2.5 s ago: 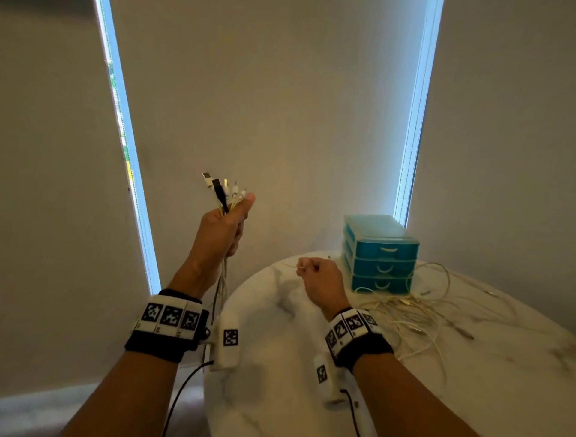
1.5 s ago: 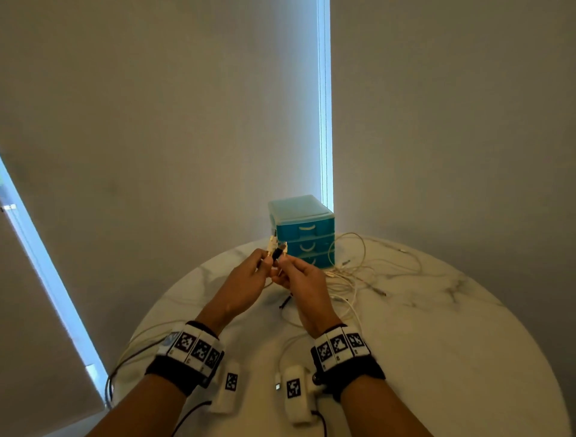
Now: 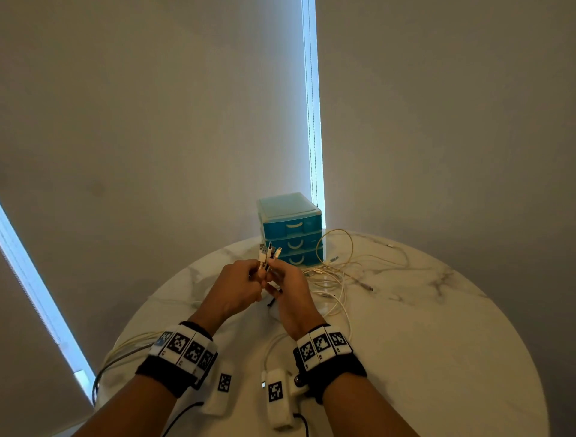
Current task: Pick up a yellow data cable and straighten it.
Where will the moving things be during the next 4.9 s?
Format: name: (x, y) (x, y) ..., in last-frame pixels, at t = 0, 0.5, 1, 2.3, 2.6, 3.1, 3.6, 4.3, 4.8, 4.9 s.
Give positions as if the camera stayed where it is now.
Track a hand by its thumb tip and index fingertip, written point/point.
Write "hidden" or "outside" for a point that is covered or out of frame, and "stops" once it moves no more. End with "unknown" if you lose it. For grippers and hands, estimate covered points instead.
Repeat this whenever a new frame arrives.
bundle of data cables: (267, 261) (281, 273) (282, 271) (285, 272) (287, 268) (296, 261) (252, 249) (238, 221) (249, 245) (259, 252)
thin off-white data cable: (337, 270) (337, 270) (337, 270) (337, 270) (337, 270) (337, 270) (317, 270) (296, 240) (301, 252) (303, 231)
left hand: (255, 288)/(262, 284) (272, 287)/(281, 283) (266, 251)/(265, 250) (285, 262)/(298, 256) (246, 239)/(261, 269) (287, 236)/(307, 262) (273, 244)/(274, 255) (260, 215)/(262, 214) (272, 238)/(276, 234) (281, 249)/(284, 249)
right hand: (269, 262)/(261, 266) (283, 247)/(251, 264) (272, 249)/(262, 270) (265, 273)/(259, 269) (274, 254)/(262, 261) (283, 238)/(283, 244) (317, 266)/(312, 271) (308, 263)/(301, 263) (303, 269)/(298, 269) (319, 250)/(310, 252)

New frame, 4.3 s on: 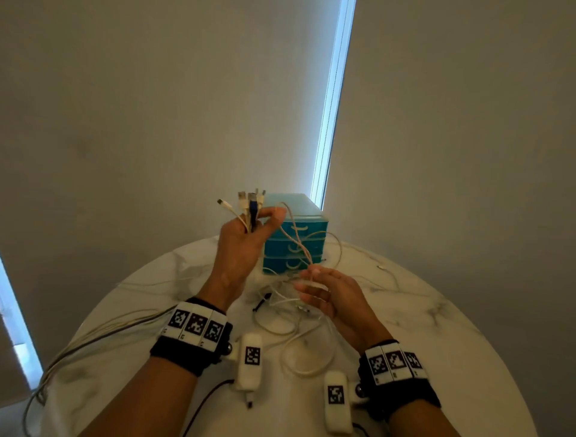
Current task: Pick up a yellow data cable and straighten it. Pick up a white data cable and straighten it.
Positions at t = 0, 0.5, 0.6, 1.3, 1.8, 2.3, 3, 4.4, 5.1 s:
bundle of data cables: (250, 214) (258, 243) (266, 252) (263, 241) (270, 263) (245, 252) (252, 259) (270, 271) (256, 252)
thin off-white data cable: (299, 243) (307, 260) (313, 238) (306, 248) (315, 254) (296, 270) (314, 250) (358, 282) (302, 299)
left hand: (276, 212)/(277, 211) (285, 239)/(287, 236) (292, 253)/(293, 253) (278, 241)/(291, 249) (289, 255)/(296, 276) (269, 246)/(273, 254) (275, 266)/(280, 270) (274, 243)/(305, 280) (240, 225)/(288, 244)
right hand: (313, 272)/(305, 270) (307, 277)/(301, 276) (328, 260)/(318, 260) (279, 284)/(274, 275) (336, 258)/(327, 246) (317, 267)/(309, 265) (331, 263)/(334, 242) (375, 238)/(343, 253) (296, 279)/(302, 261)

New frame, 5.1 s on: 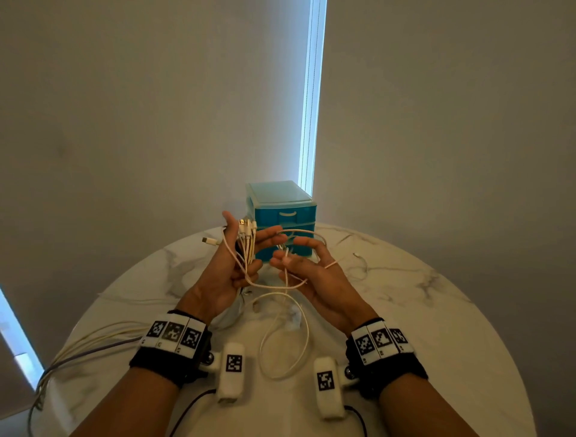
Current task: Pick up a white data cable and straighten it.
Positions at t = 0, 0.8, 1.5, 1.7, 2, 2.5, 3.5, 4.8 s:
bundle of data cables: (245, 240) (216, 227) (250, 251) (225, 240) (219, 221) (125, 138) (221, 226) (261, 261)
thin off-white data cable: (292, 281) (261, 266) (300, 264) (256, 267) (247, 258) (458, 171) (231, 262) hidden
left hand: (225, 213)/(277, 229) (192, 206)/(248, 210) (245, 221)/(277, 263) (228, 213)/(252, 254) (232, 197)/(242, 232) (174, 135)/(161, 154) (225, 239)/(232, 242) (256, 284)/(264, 290)
right hand: (286, 263)/(292, 245) (304, 241)/(330, 241) (317, 242)/(307, 231) (264, 254)/(275, 268) (233, 269)/(245, 277) (431, 158)/(419, 161) (248, 246)/(240, 246) (272, 243)/(257, 243)

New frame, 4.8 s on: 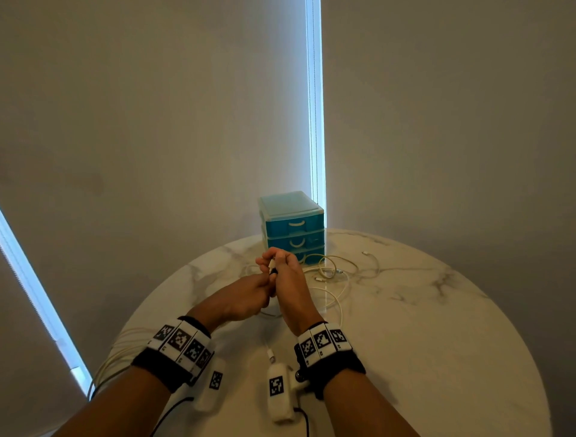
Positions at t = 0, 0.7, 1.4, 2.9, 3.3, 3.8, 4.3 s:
bundle of data cables: (272, 270) (267, 246) (252, 264) (251, 260) (236, 255) (239, 251) (230, 249)
white data cable: (328, 297) (328, 297) (258, 291) (279, 265) (276, 248) (269, 309) (268, 265)
white cable with black strap: (267, 300) (267, 300) (267, 300) (267, 300) (267, 300) (279, 295) (291, 291)
left hand: (268, 292)/(276, 297) (268, 241)/(275, 261) (279, 258)/(273, 272) (268, 255)/(271, 262) (256, 248)/(258, 257) (261, 256)/(268, 248) (252, 252)/(258, 240)
right hand: (281, 253)/(267, 254) (316, 246)/(303, 240) (307, 261)/(305, 253) (337, 252)/(331, 245) (345, 246)/(342, 237) (327, 260)/(322, 270) (339, 254)/(339, 244)

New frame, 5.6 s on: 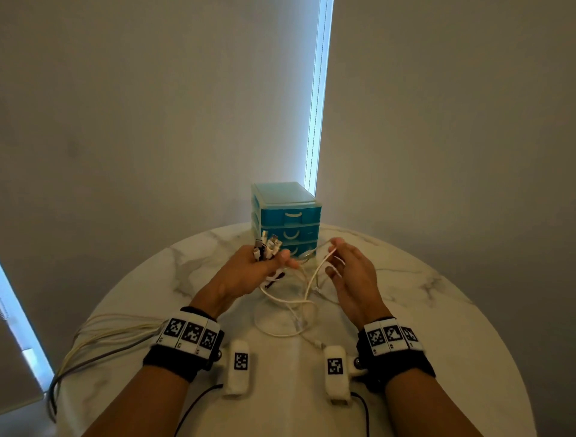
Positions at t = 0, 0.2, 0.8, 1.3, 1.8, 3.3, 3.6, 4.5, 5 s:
bundle of data cables: (266, 250) (228, 233) (240, 234) (251, 234) (196, 228) (102, 135) (181, 160) (184, 160) (204, 188)
white data cable: (301, 288) (291, 282) (286, 309) (284, 311) (275, 310) (228, 242) (216, 284) (272, 267) (321, 245)
white cable with black strap: (281, 287) (279, 277) (276, 282) (276, 282) (276, 282) (178, 250) (197, 269) (279, 363) (279, 363)
left hand: (288, 247)/(297, 258) (242, 230)/(257, 228) (252, 233)/(267, 232) (265, 235)/(279, 234) (217, 226)/(220, 223) (133, 132)/(147, 135) (202, 167)/(218, 165) (197, 168)/(211, 171) (220, 190)/(228, 206)
right hand: (336, 242)/(327, 243) (350, 245)/(344, 234) (350, 262)/(339, 259) (285, 279)/(303, 279) (314, 272)/(322, 277) (328, 155)/(316, 158) (240, 241)/(250, 245) (355, 233)/(378, 225) (366, 180)/(353, 166)

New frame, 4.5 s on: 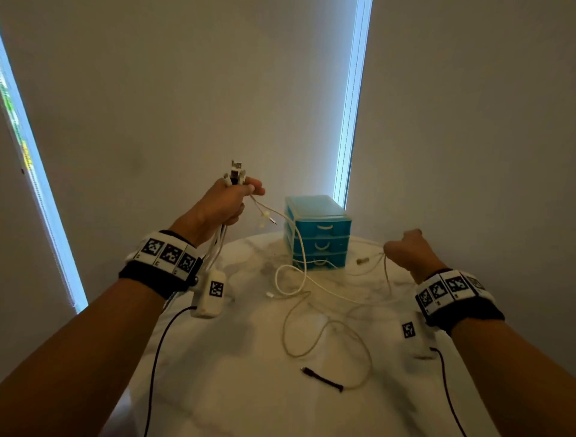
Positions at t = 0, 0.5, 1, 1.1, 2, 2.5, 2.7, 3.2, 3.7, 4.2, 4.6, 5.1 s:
bundle of data cables: (235, 178) (251, 203) (296, 221) (294, 222) (102, 122) (63, 126) (82, 125) (307, 193) (320, 221) (230, 174) (135, 125) (259, 213)
white data cable: (306, 275) (353, 257) (376, 260) (377, 253) (255, 180) (262, 164) (283, 206) (345, 240) (341, 240) (346, 219) (189, 224) hidden
left hand: (246, 186)/(257, 188) (265, 205)/(271, 219) (328, 228)/(320, 233) (325, 227)/(318, 235) (121, 95)/(142, 112) (79, 104)/(103, 116) (94, 105)/(120, 120) (345, 199)/(330, 211) (344, 233)/(326, 240) (248, 168)/(251, 194) (150, 104)/(171, 133) (277, 213)/(262, 242)
right hand: (385, 247)/(408, 240) (397, 199)/(385, 186) (344, 204)/(340, 200) (345, 194)/(344, 185) (333, 248)/(345, 271) (375, 186)/(388, 219) (388, 200)/(399, 232) (352, 222)/(356, 232) (355, 216)/(353, 220) (463, 180)/(469, 161) (264, 231)/(229, 223) (287, 188)/(278, 178)

